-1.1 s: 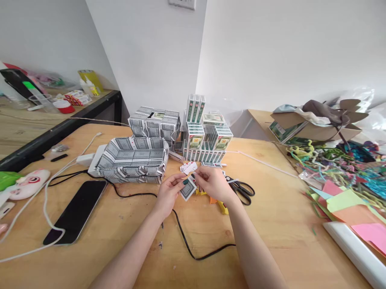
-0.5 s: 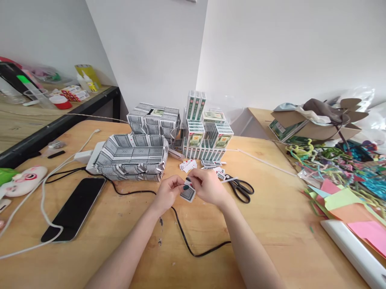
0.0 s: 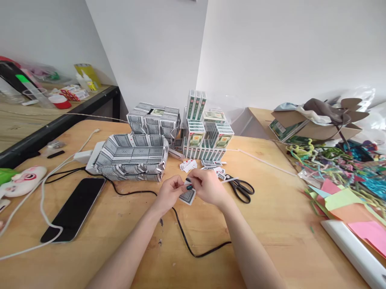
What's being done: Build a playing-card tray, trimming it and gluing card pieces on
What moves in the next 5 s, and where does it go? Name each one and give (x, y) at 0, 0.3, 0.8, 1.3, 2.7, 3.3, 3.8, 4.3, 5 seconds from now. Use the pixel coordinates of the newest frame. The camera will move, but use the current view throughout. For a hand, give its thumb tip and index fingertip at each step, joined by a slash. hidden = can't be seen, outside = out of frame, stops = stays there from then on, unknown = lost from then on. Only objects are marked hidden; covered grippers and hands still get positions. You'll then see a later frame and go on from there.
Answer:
yellow hot glue gun: (215, 196) (215, 196) (215, 196) (215, 196) (211, 190) (228, 175) (255, 170) (258, 180) (258, 180)
cut playing-card piece: (188, 194) (189, 191) (186, 188) (189, 186) hidden hidden hidden hidden hidden
left hand: (192, 186)/(181, 190) (191, 183)/(184, 186) (186, 182)/(180, 186) (186, 183)/(185, 186) (181, 179)/(184, 185) (172, 182)/(178, 185) (179, 184)/(181, 191) (176, 183)/(171, 198) (132, 169)/(135, 165)
right hand: (195, 180)/(193, 187) (196, 177)/(193, 182) (221, 162)/(217, 171) (196, 176)/(191, 176) (216, 201)/(222, 201) (228, 187)/(226, 184) (251, 180)/(251, 176) (258, 185)/(261, 189) (274, 192)/(264, 197)

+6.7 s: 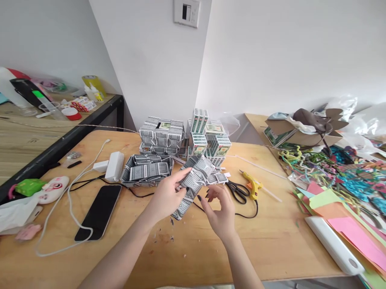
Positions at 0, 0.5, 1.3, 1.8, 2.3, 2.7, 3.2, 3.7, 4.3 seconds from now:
playing-card tray: (194, 185) (190, 179) (198, 193) (197, 196) stops
left hand: (184, 189)/(193, 168) (185, 196)/(205, 185) (187, 209)/(198, 207) (186, 213)/(187, 218) (186, 214)/(187, 219) (186, 213)/(188, 218) (186, 212)/(190, 215) stops
right hand: (204, 197)/(207, 188) (193, 237)/(184, 238) (228, 219)/(222, 220) (222, 180)/(219, 172) (213, 181)/(210, 168) (222, 167)/(223, 167) (217, 180)/(215, 166) (219, 170)/(220, 169) (218, 174)/(213, 170)

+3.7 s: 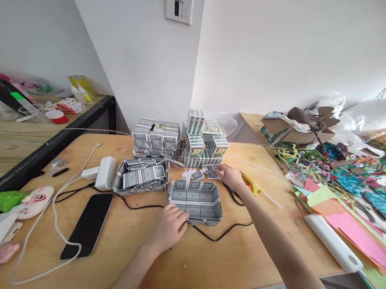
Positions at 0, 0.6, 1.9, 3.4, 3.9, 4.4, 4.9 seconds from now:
cut playing-card piece: hidden (209, 173) (218, 171) (195, 178) stops
left hand: (185, 219)/(189, 221) (186, 220)/(189, 221) (187, 218)/(189, 216) (186, 177)/(193, 174) (185, 177)/(193, 176) stops
right hand: (217, 172)/(218, 171) (217, 176)/(211, 172) (228, 172)/(225, 172) (203, 176)/(200, 177) (203, 177)/(200, 179) stops

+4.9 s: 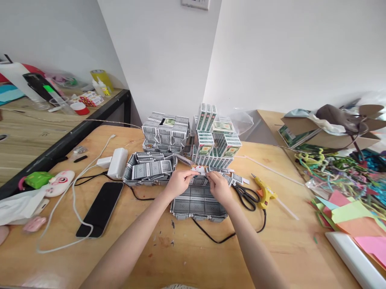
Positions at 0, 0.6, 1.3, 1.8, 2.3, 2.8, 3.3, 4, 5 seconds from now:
playing-card tray: (199, 201) (199, 201) (199, 201) (199, 201) (200, 201) (201, 205) stops
cut playing-card piece: (201, 178) (201, 179) (201, 180) (200, 178) (203, 178) (204, 182) (203, 187) hidden hidden
left hand: (193, 175)/(200, 175) (194, 176)/(201, 176) (193, 177)/(199, 177) (192, 181)/(201, 171) (191, 178)/(198, 174) (193, 181)/(199, 179) (198, 184)/(201, 186) (196, 184)/(200, 183) (195, 184)/(199, 183)
right hand: (211, 178)/(205, 179) (209, 178)/(206, 178) (210, 178)/(207, 181) (210, 177)/(207, 175) (216, 183)/(214, 175) (215, 184)/(213, 180) (211, 185)/(207, 186) (229, 179)/(227, 177) (223, 171)/(219, 172)

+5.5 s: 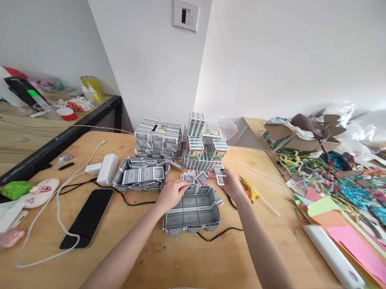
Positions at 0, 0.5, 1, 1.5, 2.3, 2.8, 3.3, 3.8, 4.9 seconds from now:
cut playing-card piece: (220, 171) (205, 189) (202, 187) (199, 188) (199, 187) (197, 189) stops
right hand: (222, 170)/(213, 170) (210, 184)/(211, 181) (211, 182)/(207, 181) (210, 182)/(206, 181) (208, 183)/(203, 183) (208, 183)/(204, 184) (206, 183)/(201, 185) (208, 182)/(203, 183) (204, 185)/(198, 186)

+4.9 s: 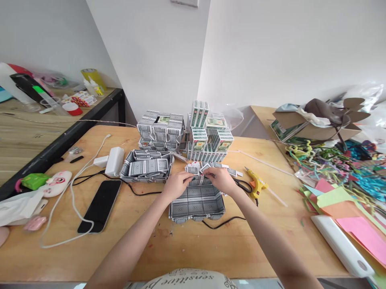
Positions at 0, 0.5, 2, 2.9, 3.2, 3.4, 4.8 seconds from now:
left hand: (192, 178)/(196, 177) (193, 178)/(196, 177) (192, 179)/(196, 177) (192, 179)/(196, 178) (192, 178)/(196, 177) (192, 178)/(196, 177) (192, 185)/(191, 189)
right hand: (208, 176)/(202, 177) (214, 173)/(208, 176) (210, 175)/(207, 178) (210, 177)/(208, 180) (210, 177)/(208, 179) (211, 177)/(208, 178) (220, 175)/(213, 172)

